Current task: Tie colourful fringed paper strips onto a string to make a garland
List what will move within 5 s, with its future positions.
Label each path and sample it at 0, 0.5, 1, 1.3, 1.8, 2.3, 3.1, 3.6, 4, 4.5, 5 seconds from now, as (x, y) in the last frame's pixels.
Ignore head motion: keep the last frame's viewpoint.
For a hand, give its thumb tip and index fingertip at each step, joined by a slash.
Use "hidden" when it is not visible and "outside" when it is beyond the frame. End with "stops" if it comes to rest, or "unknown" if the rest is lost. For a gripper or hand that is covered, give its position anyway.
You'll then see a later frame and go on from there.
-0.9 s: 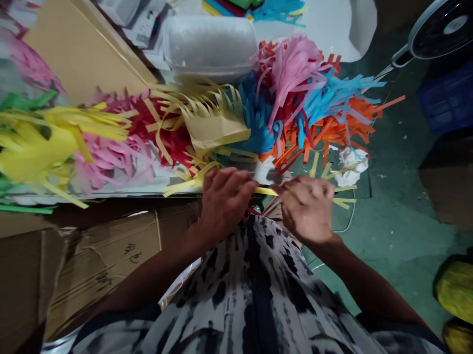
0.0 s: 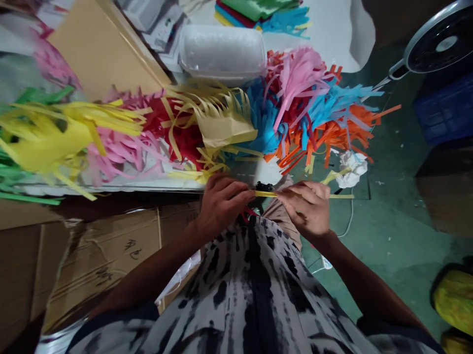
pale yellow fringed paper tassel: (265, 194) (265, 192) (266, 192) (267, 192) (266, 191) (264, 192) (270, 194) (267, 198) (262, 219) (249, 219) (214, 213)
left hand: (251, 197)/(255, 195) (252, 193)/(251, 193) (251, 189)/(248, 191) (251, 189)/(247, 191) (251, 190)/(259, 189) (249, 189)/(256, 190) (253, 195)/(264, 194) (259, 201)/(267, 199) (285, 191)/(290, 214) (279, 198)/(273, 199) (230, 184)/(231, 188)
right hand: (285, 198)/(277, 195) (286, 195)/(281, 195) (288, 193)/(285, 195) (288, 194)/(288, 197) (287, 198)/(273, 186) (278, 193)/(277, 193) (276, 196)/(274, 189) (275, 200)/(268, 198) (311, 192)/(296, 194) (286, 183)/(277, 185) (220, 173)/(228, 180)

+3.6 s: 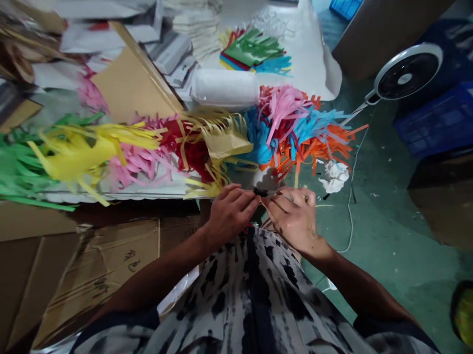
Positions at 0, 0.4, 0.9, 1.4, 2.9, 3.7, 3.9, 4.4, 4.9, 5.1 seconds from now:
pale yellow fringed paper tassel: (262, 201) (255, 217) (239, 216) (197, 202) (165, 193) (183, 198) (191, 201) (206, 208) (221, 201) (235, 199)
left hand: (255, 203)/(263, 201) (271, 183)/(279, 206) (267, 188)/(265, 194) (231, 180)/(231, 185) (221, 173)/(220, 176) (232, 187)/(234, 191) (233, 190)/(237, 193) (247, 204)/(241, 191) (248, 202)/(240, 195) (250, 199)/(244, 199)
right hand: (270, 202)/(263, 201) (295, 189)/(281, 187) (273, 179)/(266, 180) (224, 170)/(230, 177) (232, 167)/(227, 167) (242, 189)/(236, 192) (245, 190)/(239, 195) (252, 199)/(250, 202) (254, 198)/(254, 198) (254, 200)/(249, 197)

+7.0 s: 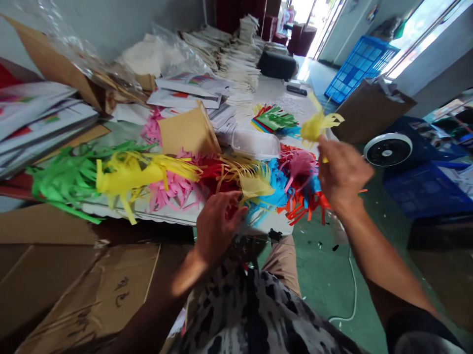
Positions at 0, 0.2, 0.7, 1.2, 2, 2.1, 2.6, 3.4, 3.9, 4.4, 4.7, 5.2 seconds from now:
pale yellow fringed paper tassel: (318, 126) (285, 159) stops
pale yellow fringed paper sheet: (253, 183) (253, 184) (254, 186) (300, 192) (268, 224) (273, 223) (283, 231) (275, 226) (279, 225) (283, 225) (278, 227) (283, 230)
left hand: (247, 208)/(243, 196) (252, 200)/(245, 184) (271, 217)/(277, 199) (282, 178)/(285, 177) (245, 233)/(262, 220) (262, 255)/(279, 233) (273, 242)/(280, 238) (264, 221)/(259, 222) (276, 239)/(284, 231) (267, 240)/(276, 235) (250, 219)/(252, 216) (278, 239)/(274, 234)
right hand: (321, 157)/(316, 142) (289, 186)/(282, 176) (271, 209)/(268, 192) (335, 181)/(321, 172) (290, 245)/(279, 240) (291, 246)/(279, 240) (298, 245)/(291, 239) (286, 223)/(291, 230) (291, 222)/(294, 222) (288, 243)/(285, 236) (293, 245)/(290, 243) (297, 239)/(296, 241)

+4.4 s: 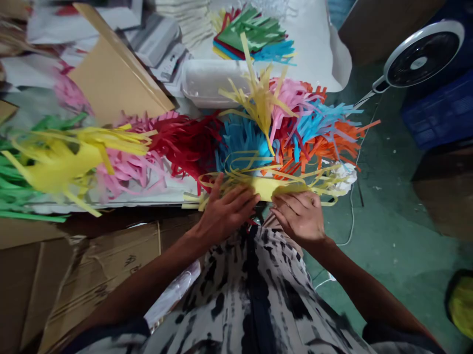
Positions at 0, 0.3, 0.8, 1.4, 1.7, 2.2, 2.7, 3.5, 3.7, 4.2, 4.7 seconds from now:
pale yellow fringed paper sheet: (268, 188) (260, 192) (269, 193) (268, 194) (268, 193) (275, 190) (260, 191) (268, 202) (267, 201) (265, 200) (262, 200)
left hand: (250, 208)/(259, 201) (220, 190)/(220, 187) (261, 206)/(257, 200) (253, 193)/(246, 196) (252, 185)/(242, 193) (265, 203)/(276, 198) (238, 199)/(241, 200) (254, 208)/(259, 208) (253, 204)/(251, 204) (250, 197)/(243, 199) (235, 205)/(250, 205)
right hand: (274, 207)/(270, 200) (280, 207)/(276, 206) (285, 202)/(284, 203) (286, 195)/(289, 198) (285, 192)/(289, 197) (288, 193)/(286, 193) (289, 208)/(278, 201) (286, 207)/(280, 209) (284, 204)/(283, 204) (285, 199)/(288, 199) (295, 208)/(280, 202)

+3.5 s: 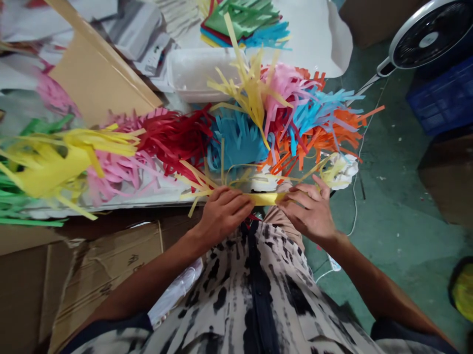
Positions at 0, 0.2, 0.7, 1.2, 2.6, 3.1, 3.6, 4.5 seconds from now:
pale yellow fringed paper sheet: (265, 199) (263, 198) (262, 196) (259, 197) (265, 195) (263, 199) (259, 200) (181, 208)
left hand: (251, 206)/(255, 205) (249, 201)/(248, 202) (246, 194)/(239, 196) (230, 203)/(246, 203) (253, 193)/(247, 192) (247, 202)/(258, 200) (259, 202)/(258, 198) (160, 169)/(172, 173)
right hand: (283, 204)/(277, 206) (282, 201)/(280, 200) (282, 195)/(286, 194) (293, 204)/(277, 198) (282, 193)/(279, 191) (274, 204)/(269, 202) (276, 198)/(272, 204) (160, 124)/(149, 117)

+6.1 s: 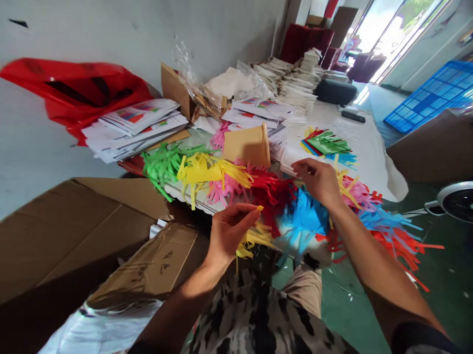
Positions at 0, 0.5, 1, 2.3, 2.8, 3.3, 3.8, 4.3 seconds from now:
pale yellow fringed paper sheet: (253, 234) (267, 230) (271, 235) (284, 243) (288, 244) (293, 240) (309, 240) (329, 206)
left hand: (263, 212)/(258, 211) (281, 221)/(279, 224) (290, 228)/(288, 230) (297, 238)/(295, 240) (303, 243)/(299, 244) (304, 242)/(297, 239) (308, 246)/(305, 245) (293, 206)/(296, 197)
right hand: (294, 169)/(292, 170) (287, 220)/(282, 218) (299, 225)/(294, 226) (305, 238)/(299, 236) (305, 240)/(301, 233) (313, 237)/(310, 238) (313, 240)/(311, 244) (395, 209)/(387, 212)

